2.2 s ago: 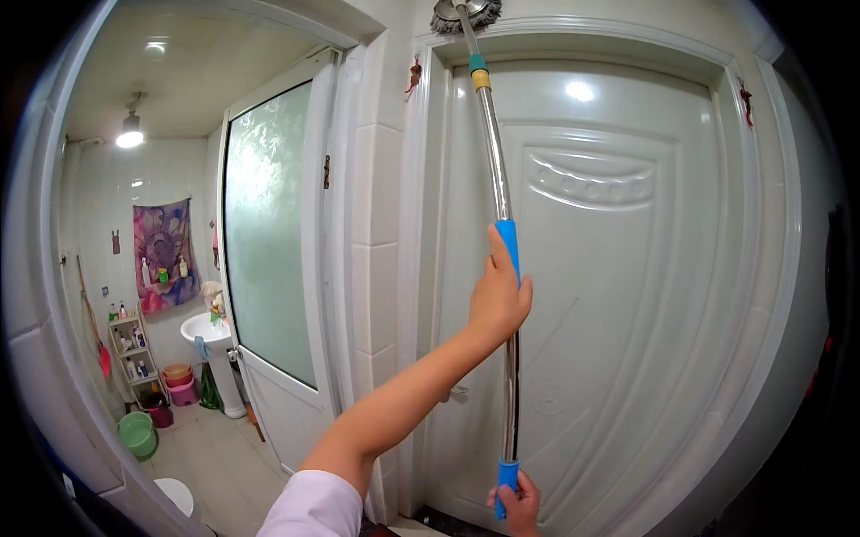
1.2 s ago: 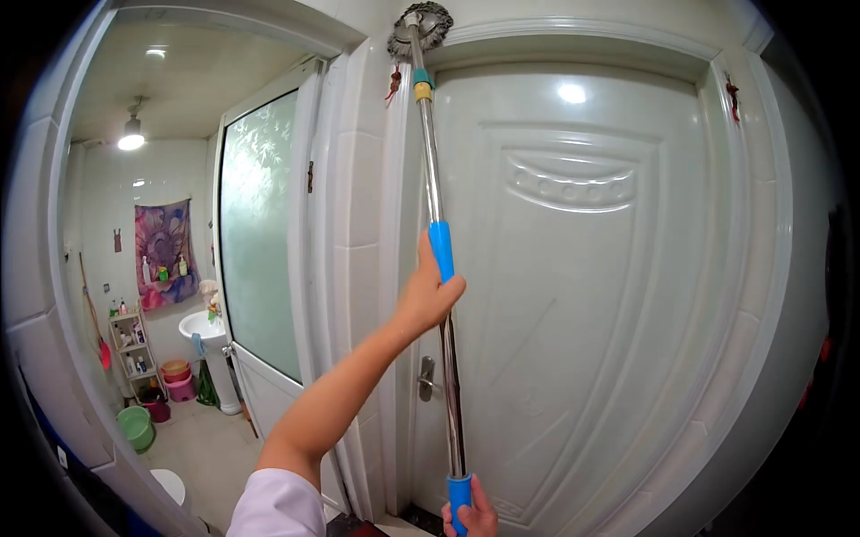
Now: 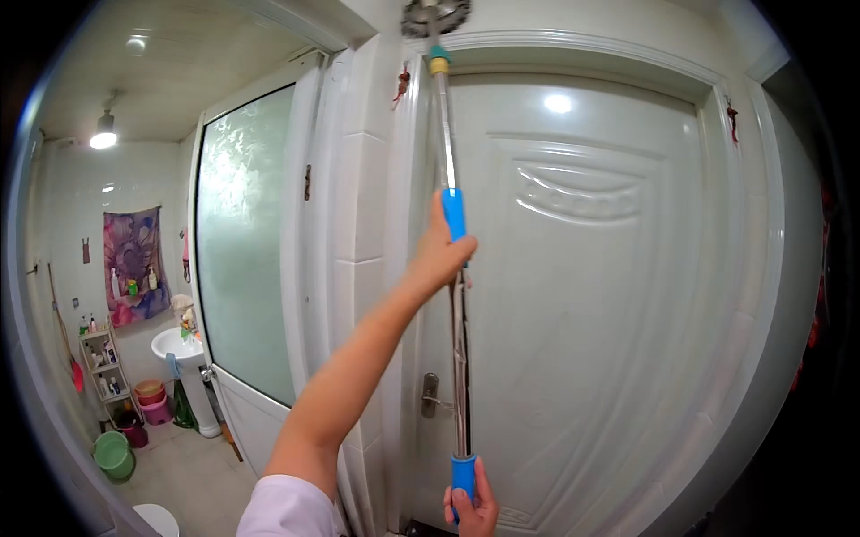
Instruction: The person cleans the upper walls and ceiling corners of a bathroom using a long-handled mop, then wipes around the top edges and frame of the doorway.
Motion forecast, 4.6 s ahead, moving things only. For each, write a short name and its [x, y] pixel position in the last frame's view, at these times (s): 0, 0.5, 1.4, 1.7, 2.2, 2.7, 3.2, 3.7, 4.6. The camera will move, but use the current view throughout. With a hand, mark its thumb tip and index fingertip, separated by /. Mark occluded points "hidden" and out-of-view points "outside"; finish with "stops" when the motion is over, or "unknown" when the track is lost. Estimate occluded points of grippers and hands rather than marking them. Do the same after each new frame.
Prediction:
long-handled mop with blue grips: [458, 239] [561, 237] [680, 268] [624, 251] [515, 233] [521, 219] [638, 234] [734, 260] [758, 289]
left hand: [477, 241]/[449, 199] [567, 214]/[538, 174] [677, 299]/[659, 238] [629, 279]/[602, 222] [526, 240]/[500, 199] [522, 194]/[492, 171] [639, 206]/[605, 183] [738, 247]/[708, 222] [760, 281]/[743, 252]
right hand: [453, 492]/[465, 465] [562, 477]/[570, 446] [559, 517]/[562, 495] [533, 515]/[546, 489] [509, 492]/[521, 465] [551, 466]/[567, 420] [638, 501]/[635, 462] [686, 529]/[687, 494] [671, 525]/[671, 501]

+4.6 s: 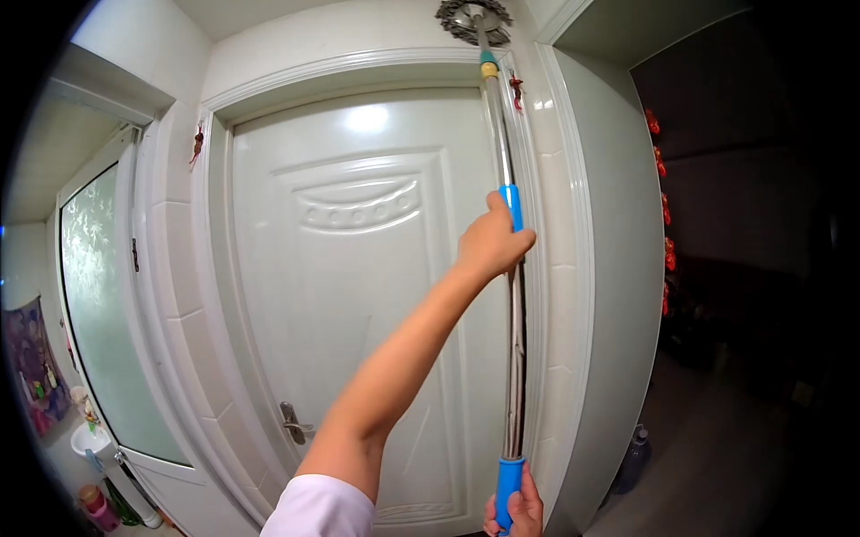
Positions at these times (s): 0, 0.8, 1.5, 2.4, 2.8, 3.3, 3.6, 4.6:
long-handled mop with blue grips: [516, 244] [537, 242] [516, 264] [353, 289] [411, 267] [521, 241] [528, 242] [493, 245]
left hand: [521, 236]/[495, 215] [541, 228]/[507, 203] [522, 274]/[499, 249] [367, 304]/[349, 274] [425, 274]/[405, 248] [526, 231]/[496, 205] [533, 232]/[507, 207] [496, 242]/[471, 219]
right hand: [515, 491]/[512, 465] [549, 474]/[542, 451] [503, 495]/[475, 491] [416, 511]/[407, 490] [476, 493]/[470, 470] [528, 451]/[509, 443] [532, 452]/[507, 452] [486, 464]/[461, 471]

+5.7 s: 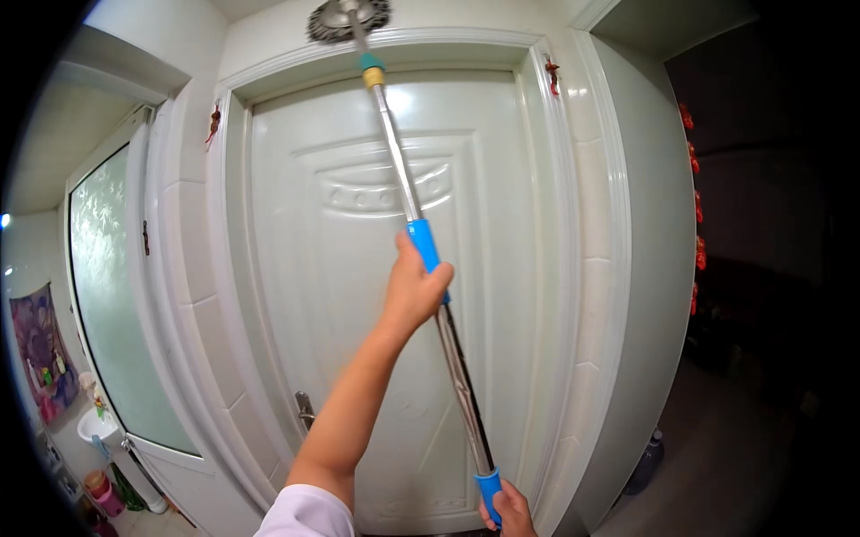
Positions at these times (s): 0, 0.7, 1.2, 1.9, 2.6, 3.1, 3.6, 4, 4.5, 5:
long-handled mop with blue grips: [427, 255] [503, 239] [327, 236] [254, 255] [273, 272] [275, 242] [375, 233] [452, 233] [579, 225] [503, 247]
left hand: [443, 263]/[417, 241] [509, 251]/[480, 228] [336, 223]/[318, 210] [265, 226]/[254, 221] [281, 247]/[279, 246] [291, 235]/[275, 224] [382, 230]/[364, 224] [464, 249]/[437, 234] [579, 237]/[557, 220] [511, 286]/[490, 267]
right hand: [495, 492]/[481, 480] [488, 490]/[466, 495] [397, 468]/[388, 463] [359, 483]/[340, 479] [374, 499]/[380, 468] [364, 456]/[372, 419] [449, 474]/[454, 438] [502, 483]/[500, 453] [565, 454]/[565, 425] [491, 489]/[486, 467]

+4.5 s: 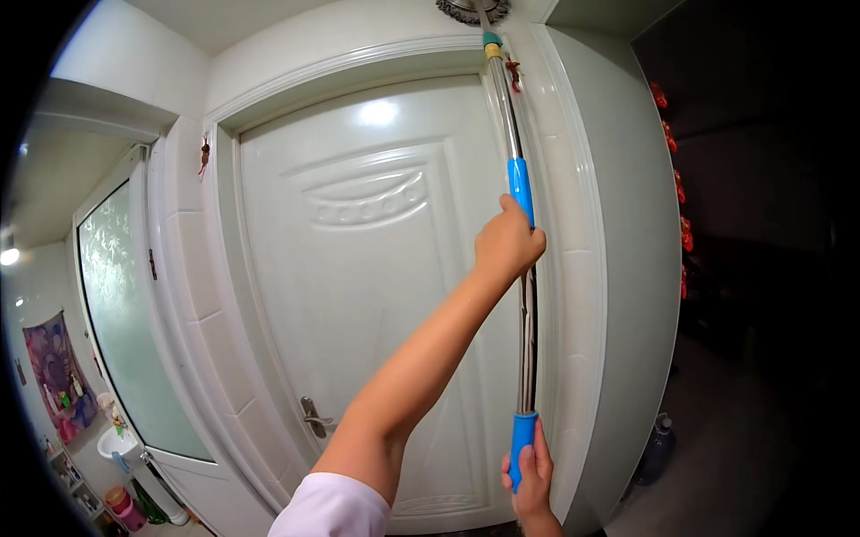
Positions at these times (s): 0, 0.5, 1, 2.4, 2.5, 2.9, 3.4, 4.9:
long-handled mop with blue grips: [527, 222] [457, 249] [289, 257] [258, 307] [274, 304] [384, 297] [464, 292] [506, 277]
left hand: [530, 233]/[508, 219] [463, 285]/[444, 270] [302, 263]/[288, 256] [275, 307]/[237, 289] [287, 305]/[249, 284] [389, 310]/[348, 283] [465, 324]/[428, 283] [513, 292]/[483, 252]
right hand: [528, 445]/[534, 417] [465, 478]/[463, 458] [360, 455]/[371, 425] [361, 505]/[357, 493] [378, 500]/[374, 494] [460, 488]/[453, 487] [463, 498]/[455, 500] [498, 477]/[480, 488]

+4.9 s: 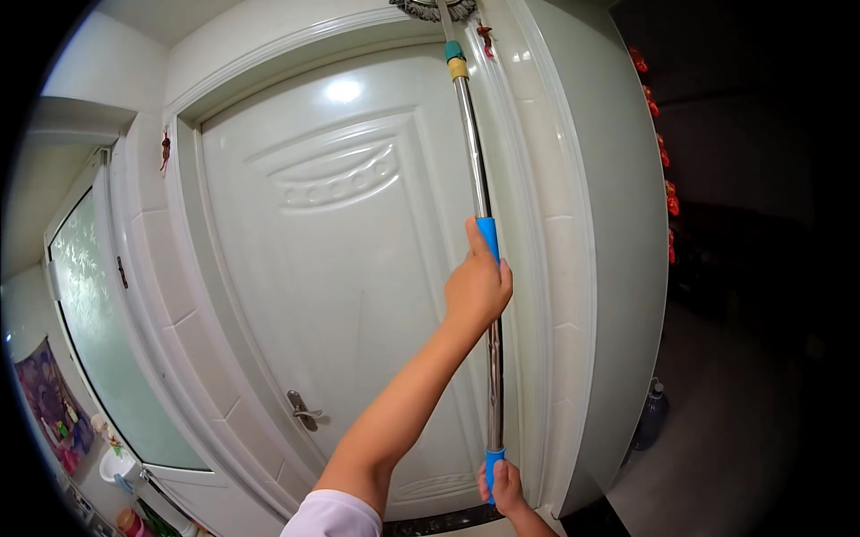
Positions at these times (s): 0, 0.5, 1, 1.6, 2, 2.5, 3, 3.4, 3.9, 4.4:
long-handled mop with blue grips: [490, 247] [475, 259] [462, 252] [448, 240] [417, 204] [433, 209] [492, 200] [485, 179] [490, 204] [500, 201]
left hand: [499, 263]/[464, 222] [483, 280]/[451, 233] [468, 275]/[438, 227] [457, 258]/[426, 210] [427, 200]/[395, 154] [438, 208]/[405, 166] [492, 197]/[466, 146] [486, 173]/[458, 125] [492, 200]/[464, 148] [508, 197]/[470, 146]
right hand: [500, 460]/[482, 472] [481, 473]/[458, 484] [464, 471]/[438, 483] [446, 458]/[423, 473] [424, 418]/[399, 440] [461, 422]/[437, 443] [500, 417]/[468, 443] [494, 391]/[464, 422] [490, 422]/[462, 445] [497, 425]/[473, 443]

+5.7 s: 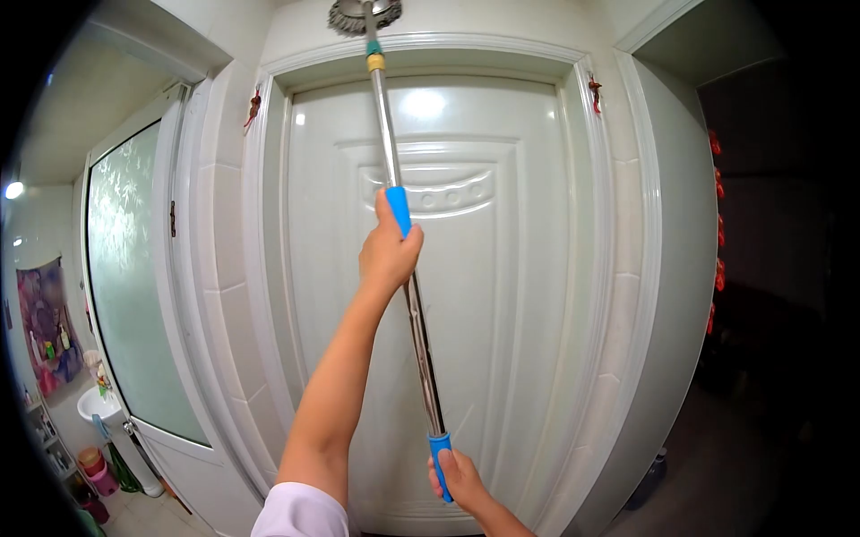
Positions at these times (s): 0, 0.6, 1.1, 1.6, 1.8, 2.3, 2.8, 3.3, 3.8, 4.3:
long-handled mop with blue grips: [403, 228] [522, 230] [632, 246] [502, 226] [412, 224] [307, 226] [401, 260] [559, 272] [522, 309] [393, 304]
left hand: [415, 228]/[378, 192] [524, 206]/[473, 170] [632, 247]/[593, 197] [510, 217]/[463, 176] [418, 200]/[384, 172] [314, 191]/[293, 178] [416, 267]/[379, 243] [570, 285]/[532, 242] [535, 336]/[504, 290] [407, 326]/[368, 292]
right hand: [445, 451]/[432, 462] [568, 493]/[563, 458] [591, 515]/[586, 480] [513, 513]/[519, 472] [468, 498]/[471, 459] [375, 466]/[384, 423] [470, 499]/[475, 473] [522, 510]/[523, 488] [486, 528]/[489, 506] [437, 509]/[446, 483]

